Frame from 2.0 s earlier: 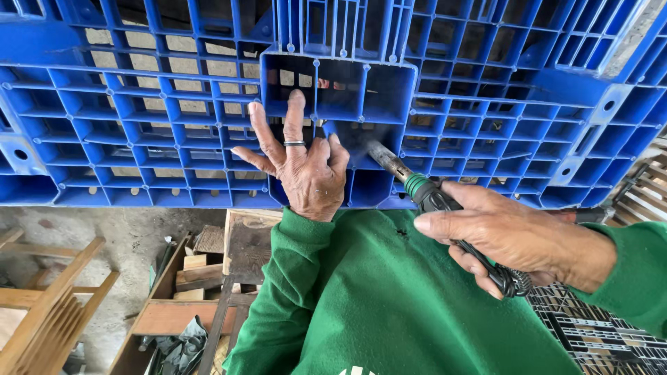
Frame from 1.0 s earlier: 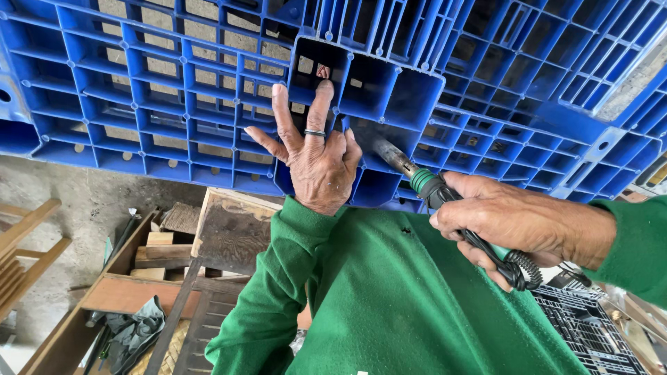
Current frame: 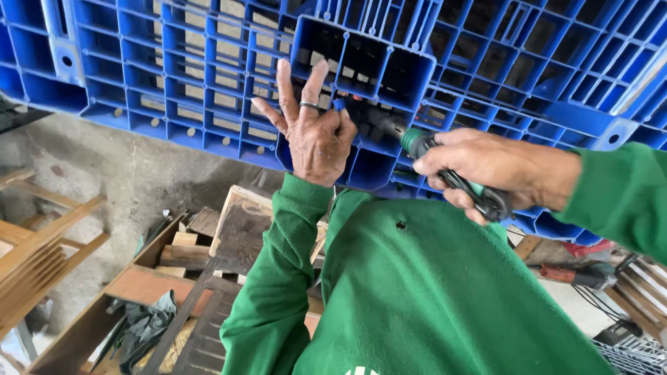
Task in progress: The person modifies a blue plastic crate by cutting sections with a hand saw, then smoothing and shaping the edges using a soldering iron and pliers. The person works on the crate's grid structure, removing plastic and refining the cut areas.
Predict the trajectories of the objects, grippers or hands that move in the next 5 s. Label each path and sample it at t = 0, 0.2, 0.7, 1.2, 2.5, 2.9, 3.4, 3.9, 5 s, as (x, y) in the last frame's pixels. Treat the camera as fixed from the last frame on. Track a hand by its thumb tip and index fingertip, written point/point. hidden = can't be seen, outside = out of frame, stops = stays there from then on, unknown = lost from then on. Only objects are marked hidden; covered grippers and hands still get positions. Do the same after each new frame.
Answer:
soldering iron with green and black handle: (417, 143) (427, 147) (408, 136) (405, 130) (639, 296) (663, 310) outside outside outside
left hand: (345, 113)/(336, 137) (348, 112)/(338, 137) (346, 102)/(333, 129) (343, 96)/(327, 118) (607, 124)/(603, 111) outside outside/(657, 207) outside outside
right hand: (411, 164)/(433, 176) (426, 170)/(453, 184) (414, 165)/(435, 175) (411, 165)/(431, 172) (587, 302)/(654, 295) (631, 315)/(653, 304) outside outside outside

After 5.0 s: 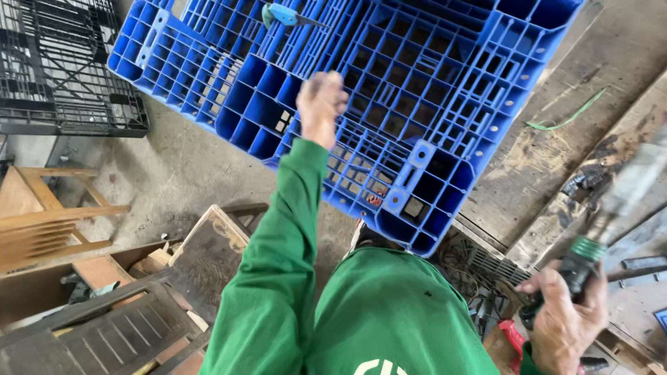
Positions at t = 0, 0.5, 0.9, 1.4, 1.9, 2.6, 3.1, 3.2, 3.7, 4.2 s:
soldering iron with green and black handle: (586, 251) (542, 267) (569, 295) (632, 373) (624, 242) (317, 282) (331, 284) (338, 277) (395, 226) (348, 224)
hand saw with light blue handle: (287, 16) (263, 45) (410, 115) (630, 221) (561, 232) (437, 250) stops
left hand: (327, 85)/(316, 76) (244, 55)/(247, 48) unknown
right hand: (551, 271)/(569, 254) (519, 289)/(541, 266) (541, 303)/(554, 292) (598, 374)/(621, 361) (620, 274)/(585, 272) (311, 309)/(326, 282) (320, 314)/(338, 280) (330, 307)/(346, 272) (391, 259)/(400, 222) (355, 244)/(349, 211)

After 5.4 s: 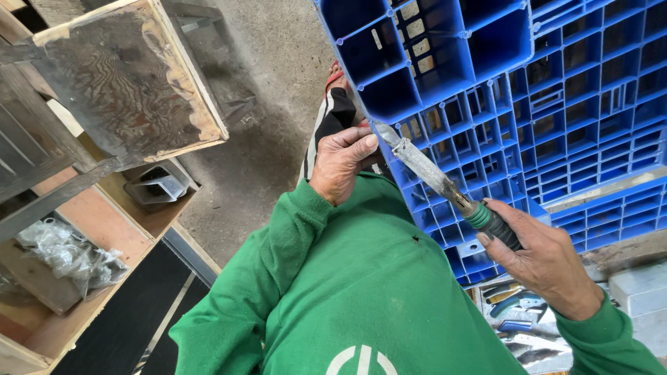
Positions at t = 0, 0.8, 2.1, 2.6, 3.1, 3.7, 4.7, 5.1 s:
soldering iron with green and black handle: (478, 217) (487, 208) (481, 203) (478, 206) (473, 205) (473, 212) (448, 198) (455, 219)
left hand: (374, 139)/(382, 131) (376, 139)/(386, 130) (374, 137)/(374, 131) (375, 138)/(376, 132) (374, 142)/(374, 133) (376, 142)/(375, 134) (365, 131)/(364, 124) (378, 135)/(379, 127)
right hand: (481, 243)/(487, 202) (489, 234)/(496, 192) (479, 223)/(484, 189) (476, 225)/(480, 195) (472, 225)/(478, 193) (470, 231)/(478, 198) (449, 216)/(460, 186) (453, 238)/(465, 209)

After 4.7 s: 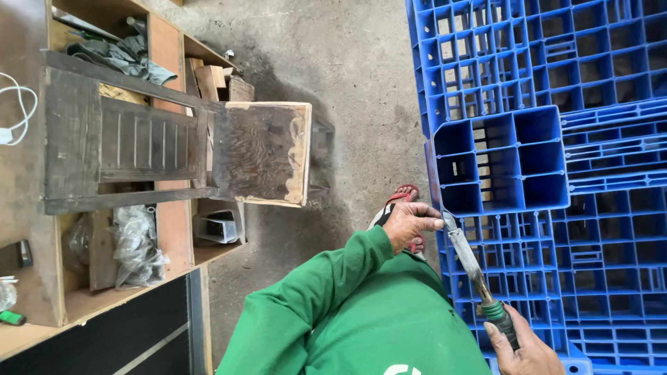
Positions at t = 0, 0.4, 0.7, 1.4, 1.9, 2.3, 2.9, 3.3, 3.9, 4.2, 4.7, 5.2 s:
soldering iron with green and black handle: (493, 311) (500, 317) (499, 304) (503, 316) (500, 313) (496, 309) (496, 305) (493, 300) (479, 296) (457, 295) (424, 304) (447, 295)
left hand: (440, 224)/(440, 221) (449, 231)/(451, 227) (451, 218)/(453, 213) (443, 207)/(460, 179) (448, 204)/(457, 185) (450, 207)/(457, 189) (452, 208)/(459, 192) (451, 208)/(458, 193) (446, 205)/(452, 193) (439, 201)/(450, 190) (432, 195)/(439, 186) (435, 193)/(441, 186)
right hand: (491, 327)/(506, 305) (495, 332)/(511, 312) (491, 318)/(508, 301) (497, 330)/(512, 311) (494, 328)/(508, 308) (490, 324)/(505, 305) (487, 322)/(503, 302) (487, 319)/(503, 298) (472, 311)/(489, 296) (449, 310)/(469, 298) (415, 313)/(436, 307) (433, 312)/(453, 297)

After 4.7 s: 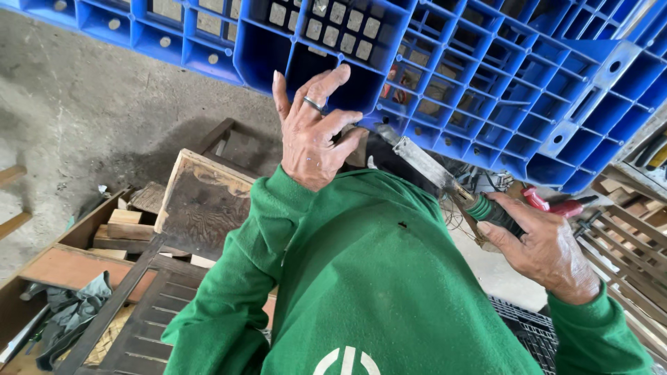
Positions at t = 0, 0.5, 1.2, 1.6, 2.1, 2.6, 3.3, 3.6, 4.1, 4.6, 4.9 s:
soldering iron with green and black handle: (480, 207) (487, 176) (498, 156) (498, 154) (498, 153) (501, 169) (487, 178) (479, 186) (469, 198) (465, 210) (470, 193)
left hand: (364, 132)/(357, 121) (363, 129)/(358, 118) (361, 136)/(357, 123) (361, 136)/(359, 123) (362, 134)/(358, 124) (363, 133)/(359, 109) (356, 130)/(359, 83) (355, 128)/(359, 86) (358, 129)/(360, 86) (360, 130)/(361, 89) (358, 133)/(357, 94)
right hand: (484, 227)/(492, 194) (495, 206)/(494, 169) (503, 191)/(500, 144) (508, 189)/(501, 144) (507, 187)/(501, 143) (506, 191)/(503, 161) (493, 200)/(495, 164) (486, 207)/(488, 177) (471, 225)/(488, 191) (464, 233)/(481, 198) (474, 226)/(488, 187)

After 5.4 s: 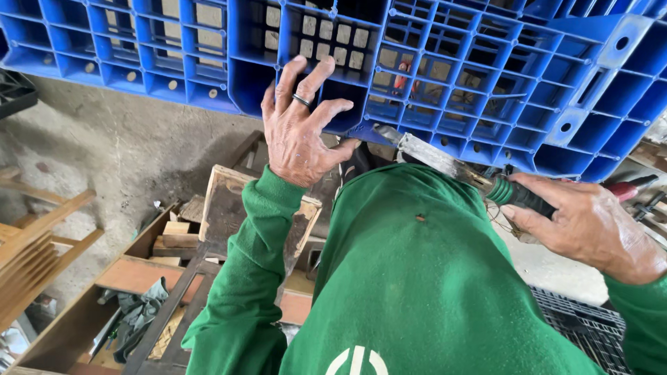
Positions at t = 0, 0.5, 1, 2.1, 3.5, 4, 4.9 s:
soldering iron with green and black handle: (500, 191) (507, 183) (501, 176) (501, 176) (505, 179) (509, 169) (518, 141)
left hand: (351, 142)/(344, 111) (364, 149)/(345, 152) (353, 151)/(356, 148) (352, 147)/(353, 143) (350, 145)/(353, 148) (350, 148)/(353, 147) (356, 148)/(359, 148)
right hand: (506, 217)/(514, 177) (513, 213)/(517, 171) (515, 205)/(506, 161) (524, 213)/(520, 159) (519, 204)/(515, 167) (517, 194)/(513, 158) (542, 164)/(533, 138)

